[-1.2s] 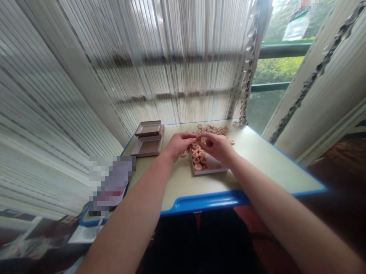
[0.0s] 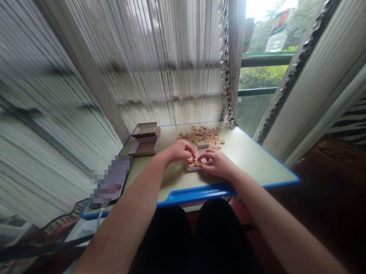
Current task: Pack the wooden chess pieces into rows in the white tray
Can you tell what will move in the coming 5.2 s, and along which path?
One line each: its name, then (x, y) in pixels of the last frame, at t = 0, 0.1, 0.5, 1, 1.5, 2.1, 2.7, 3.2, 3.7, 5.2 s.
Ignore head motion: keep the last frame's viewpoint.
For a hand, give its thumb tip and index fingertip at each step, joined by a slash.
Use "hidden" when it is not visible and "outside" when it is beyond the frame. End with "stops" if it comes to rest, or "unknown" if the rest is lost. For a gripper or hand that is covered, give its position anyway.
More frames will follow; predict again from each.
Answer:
left hand: (188, 156)/(197, 159) (189, 158)/(198, 161) (189, 160)/(197, 164) (190, 151)/(197, 155) (184, 143)/(190, 145) (185, 144)/(188, 146) (180, 142)/(183, 142) (177, 139)/(180, 138) (193, 125)/(197, 124) (199, 129)/(201, 130)
right hand: (201, 166)/(198, 162) (201, 166)/(197, 162) (202, 164)/(200, 161) (207, 163)/(202, 167) (208, 159)/(203, 163) (211, 156)/(205, 156) (209, 146)/(207, 144) (202, 140)/(204, 135) (208, 131)/(208, 129) (213, 133)/(209, 134)

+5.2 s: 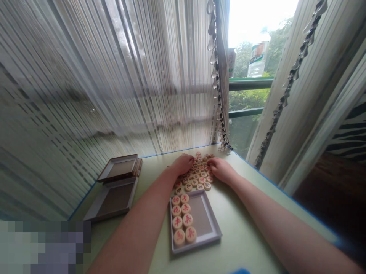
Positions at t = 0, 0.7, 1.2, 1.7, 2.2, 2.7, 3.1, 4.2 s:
left hand: (193, 160)/(196, 160) (192, 161)/(194, 161) (193, 160)/(194, 159) (194, 159)/(197, 159) (195, 159)/(198, 158) (187, 160)/(191, 158) (188, 158)/(192, 157) (171, 176)/(173, 173)
right hand: (211, 165)/(206, 165) (214, 163)/(212, 164) (210, 167)/(208, 162) (210, 166)/(209, 165) (208, 168)/(205, 166) (203, 182)/(200, 179) (202, 179)/(199, 180) (198, 175)/(194, 174)

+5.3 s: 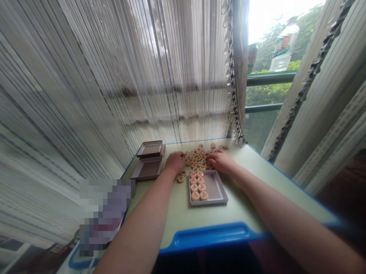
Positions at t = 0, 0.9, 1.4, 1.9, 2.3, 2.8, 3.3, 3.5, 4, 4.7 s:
round wooden chess piece with dark character: hidden hidden hidden (210, 158) (214, 153) (214, 174) (213, 180) (212, 179) stops
left hand: (183, 157)/(185, 157) (184, 157)/(185, 159) (186, 157)/(187, 159) (184, 170)/(183, 166) (183, 163)/(184, 160) (188, 159)/(188, 159) (192, 162)/(193, 164) (193, 162)/(193, 164) (186, 169)/(184, 167) (187, 173)/(187, 170)
right hand: (209, 158)/(206, 159) (212, 158)/(208, 156) (211, 158)/(210, 158) (212, 157)/(209, 154) (217, 155)/(215, 150) (214, 175)/(212, 172) (213, 180)/(211, 176) (213, 179)/(213, 178) stops

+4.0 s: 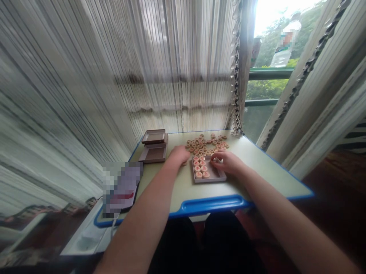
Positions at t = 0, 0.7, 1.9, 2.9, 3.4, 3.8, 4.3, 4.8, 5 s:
round wooden chess piece with dark character: hidden hidden (206, 154) (211, 152) (211, 161) stops
left hand: (187, 156)/(185, 154) (188, 159)/(188, 157) (205, 157)/(206, 152) (210, 155)/(211, 152) (201, 147)/(202, 146) (203, 148)/(203, 148) (203, 149)/(203, 149) (200, 150)/(201, 149) (199, 149)/(200, 149)
right hand: (214, 163)/(212, 162) (213, 162)/(212, 161) (212, 158)/(210, 154) (211, 158)/(210, 153) (211, 169)/(212, 164) (213, 171)/(213, 166) (213, 167)/(212, 166) stops

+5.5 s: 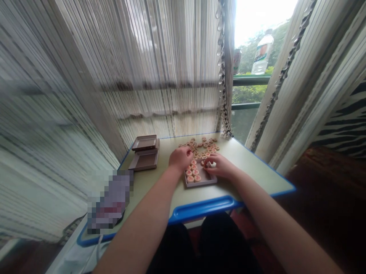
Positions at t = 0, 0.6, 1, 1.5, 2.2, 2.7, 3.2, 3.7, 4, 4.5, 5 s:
left hand: (191, 153)/(191, 154) (191, 153)/(192, 154) (191, 154)/(192, 154) (192, 154)/(192, 155) (178, 156)/(179, 155) (180, 163)/(179, 160) (178, 156)/(179, 152) (176, 154)/(175, 155) (179, 143)/(181, 141) (184, 144)/(184, 144) (194, 145)/(194, 145)
right hand: (207, 169)/(204, 166) (206, 167)/(203, 164) (207, 167)/(203, 164) (207, 168)/(203, 167) (205, 162)/(205, 163) (205, 160)/(205, 162) (204, 156)/(204, 158) (211, 140)/(209, 141) (209, 141)/(209, 140) (206, 145)/(204, 146) (206, 146)/(205, 147)

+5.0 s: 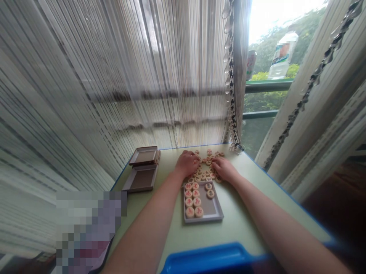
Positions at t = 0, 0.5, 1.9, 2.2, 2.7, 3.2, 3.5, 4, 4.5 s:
left hand: (198, 163)/(198, 161) (197, 164)/(203, 163) (184, 157)/(185, 156) (180, 156)/(181, 153) (184, 157)/(185, 158) (187, 158)/(187, 160) (188, 158)/(187, 161) (185, 163)/(188, 154) (184, 161)/(188, 155)
right hand: (212, 163)/(210, 163) (212, 161)/(210, 162) (207, 168)/(207, 171) (207, 169)/(207, 171) (207, 169)/(204, 168) (207, 168)/(205, 167) (207, 170)/(206, 170) (205, 172)/(201, 168) (204, 171)/(201, 165)

